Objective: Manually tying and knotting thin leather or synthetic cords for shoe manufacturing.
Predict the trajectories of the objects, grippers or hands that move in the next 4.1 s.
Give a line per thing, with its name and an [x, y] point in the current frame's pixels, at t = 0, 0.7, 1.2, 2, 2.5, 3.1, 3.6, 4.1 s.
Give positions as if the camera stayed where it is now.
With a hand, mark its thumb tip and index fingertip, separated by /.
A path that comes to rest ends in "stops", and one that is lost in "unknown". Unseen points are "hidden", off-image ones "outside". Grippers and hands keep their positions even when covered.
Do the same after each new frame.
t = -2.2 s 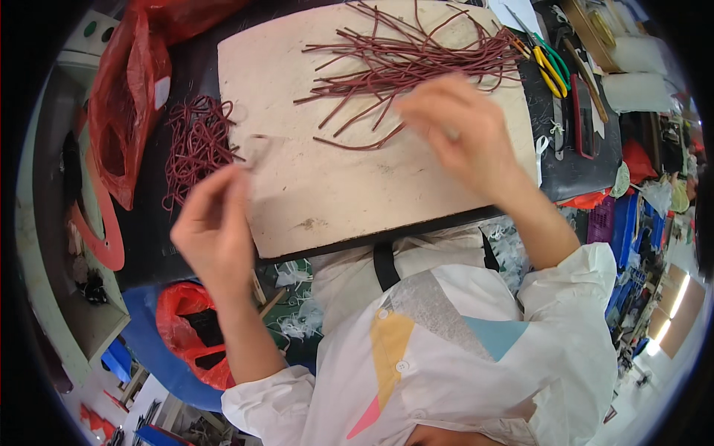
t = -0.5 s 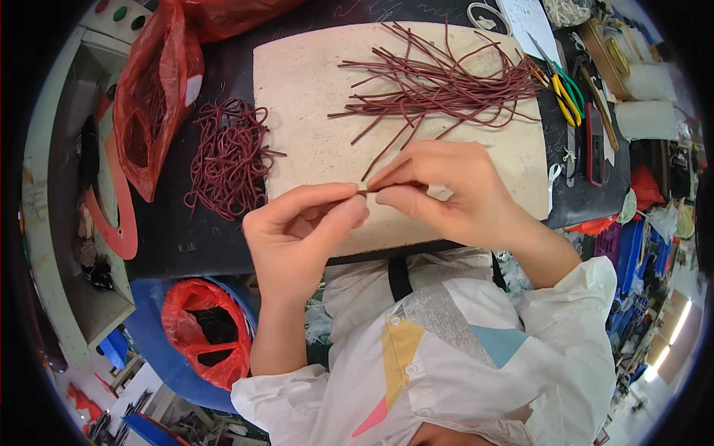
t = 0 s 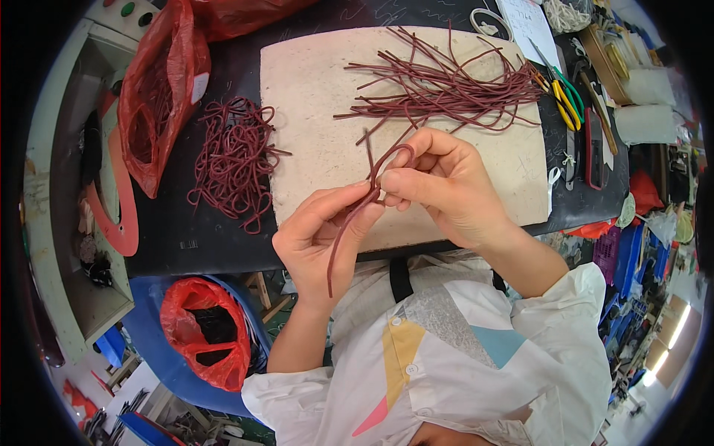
maroon cord: [374, 190] [386, 229] [382, 217] [381, 212] [370, 206] [376, 223] [376, 217] [371, 210]
left hand: [371, 208]/[362, 184] [378, 242]/[378, 228] [374, 220]/[377, 203] [372, 233]/[360, 220] [355, 215]/[353, 209] [363, 220]/[366, 210] [365, 218]/[365, 205] [356, 210]/[355, 198]
right hand: [396, 180]/[398, 170] [394, 162]/[386, 144] [380, 211]/[372, 196] [400, 216]/[392, 208] [403, 198]/[397, 171] [396, 212]/[384, 194] [395, 213]/[385, 197] [388, 219]/[383, 204]

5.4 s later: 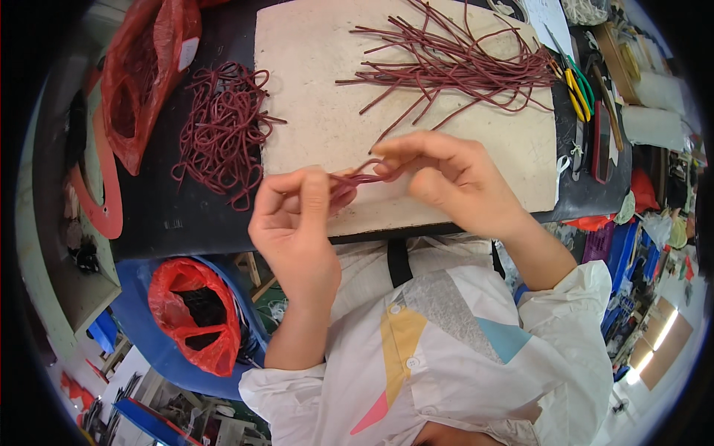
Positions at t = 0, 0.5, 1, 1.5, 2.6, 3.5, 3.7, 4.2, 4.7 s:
maroon cord: [353, 178] [378, 200] [396, 221] [383, 217] [390, 181] [388, 194] [395, 203] hidden hidden
maroon cord: [407, 111] [407, 111] [407, 111] [407, 111] [407, 111] [407, 111] [407, 111] [422, 100] [400, 107]
left hand: [318, 175]/[317, 175] [381, 205]/[382, 192] [383, 230]/[387, 209] [380, 228]/[382, 205] [356, 193]/[351, 175] [373, 207]/[368, 184] [375, 218]/[378, 189] [202, 144]/[194, 116] [379, 113]/[383, 80]
right hand: [399, 188]/[388, 172] [398, 191]/[400, 180] [401, 209]/[403, 213] [402, 215]/[402, 205] [385, 192]/[384, 181] [402, 199]/[393, 187] [402, 205]/[399, 194] [467, 81]/[472, 72] [459, 109]/[457, 91]

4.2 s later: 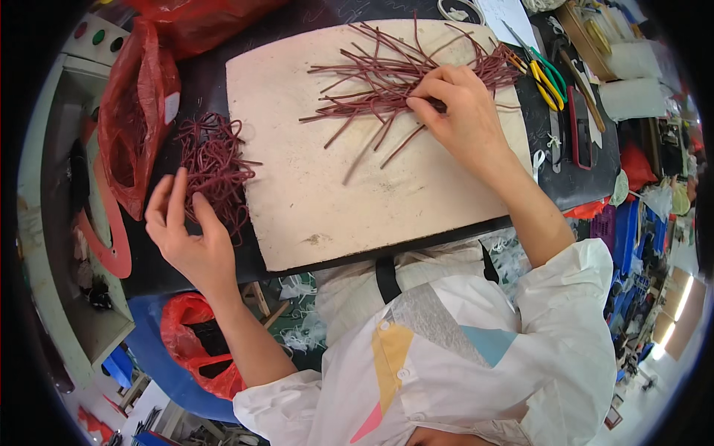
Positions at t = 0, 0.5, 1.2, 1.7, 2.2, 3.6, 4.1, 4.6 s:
maroon cord: [385, 125] [355, 140] [346, 186] [345, 177] [363, 217] [351, 211] [338, 211] [351, 221]
left hand: [192, 194]/[182, 172] [329, 152]/[323, 125] [330, 207]/[321, 181] [333, 203]/[322, 181] [363, 228]/[363, 221] [335, 226]/[318, 212] [313, 226]/[308, 208] [323, 221]/[327, 213]
right hand: [420, 100]/[423, 90] [396, 135]/[385, 122] [358, 192]/[352, 185] [358, 190]/[362, 186] [359, 155]/[342, 133] [372, 216]/[361, 207] [367, 208]/[365, 194] [368, 209]/[354, 187]

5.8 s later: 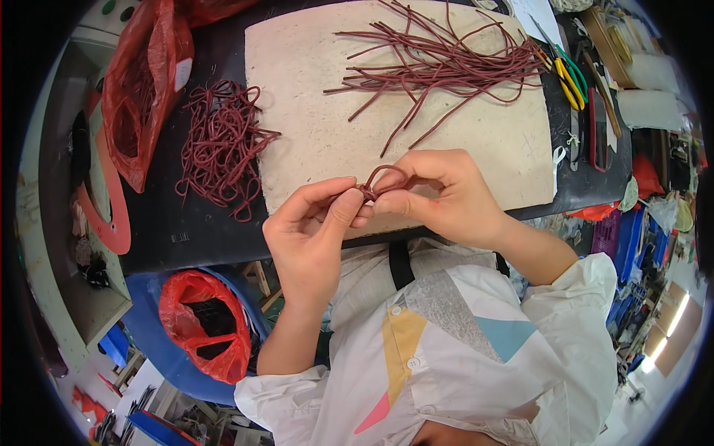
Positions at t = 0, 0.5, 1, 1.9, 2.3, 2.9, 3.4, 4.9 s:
maroon cord: [369, 192] [360, 197] [356, 200] [382, 227] [395, 230] [373, 195] [376, 200] hidden
left hand: [352, 194]/[351, 178] [339, 199]/[342, 186] [311, 188]/[323, 192] [377, 222]/[385, 218] [383, 243]/[385, 224] [353, 216]/[342, 182] [339, 204]/[341, 186] [354, 155]/[343, 127]
right hand: [384, 206]/[384, 193] [383, 207]/[383, 193] [380, 211]/[392, 202] [391, 215]/[393, 207] [397, 202]/[395, 215] [401, 170]/[383, 175] [401, 169]/[389, 174] [385, 149]/[381, 143]

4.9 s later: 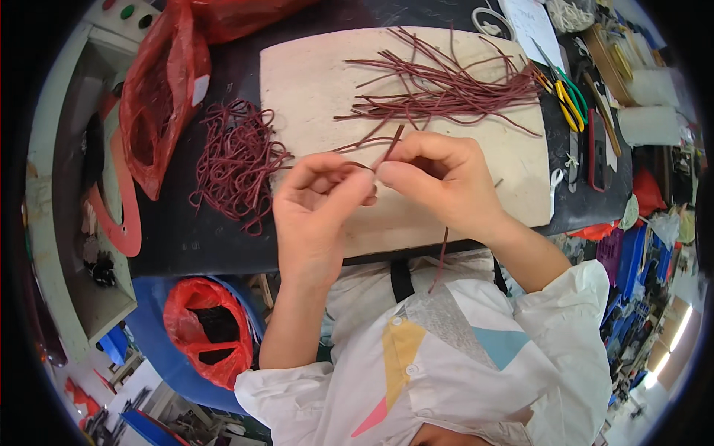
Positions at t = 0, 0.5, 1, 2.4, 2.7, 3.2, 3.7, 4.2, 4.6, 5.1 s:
maroon cord: [374, 169] [372, 182] [385, 219] [385, 240] [376, 224] [367, 217] [367, 220] [366, 218] [364, 215] [352, 216]
left hand: [361, 181]/[351, 154] [352, 202]/[347, 185] [381, 228]/[383, 218] [375, 242]/[371, 227] [373, 240]/[366, 236] [351, 240]/[354, 229] [349, 218]/[355, 212] [353, 221]/[353, 211] [347, 218]/[350, 207] [325, 212]/[328, 209]
right hand: [389, 176]/[386, 170] [403, 206]/[406, 202] [386, 182]/[381, 141] [394, 229]/[382, 218] [396, 224]/[389, 216] [404, 206]/[394, 193] [390, 210]/[376, 193] [392, 209]/[387, 201] [378, 225]/[376, 214] [377, 231]/[375, 220]

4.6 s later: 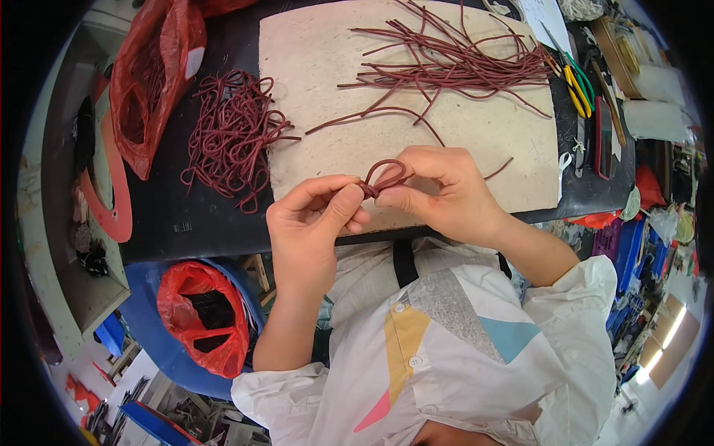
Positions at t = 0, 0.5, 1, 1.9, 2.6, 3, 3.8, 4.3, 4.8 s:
maroon cord: [370, 188] [358, 189] [350, 204] [378, 187] [396, 227] [383, 193] hidden hidden hidden
maroon cord: [382, 109] [382, 109] [382, 109] [382, 109] [382, 109] [382, 109] [373, 121] [373, 140] [398, 168]
left hand: [352, 191]/[355, 180] [328, 184]/[332, 181] [297, 190]/[311, 192] [363, 199]/[357, 169] [391, 223]/[396, 222] [372, 206]/[376, 188] [343, 142]/[342, 119] [355, 148]/[347, 135] [380, 184]/[378, 164]
right hand: [386, 198]/[384, 187] [384, 205]/[383, 194] [383, 216]/[392, 211] [399, 167]/[385, 174] [397, 203]/[401, 221] [415, 158]/[397, 171] [416, 126]/[411, 121] [394, 153]/[387, 141] [413, 159]/[411, 165]

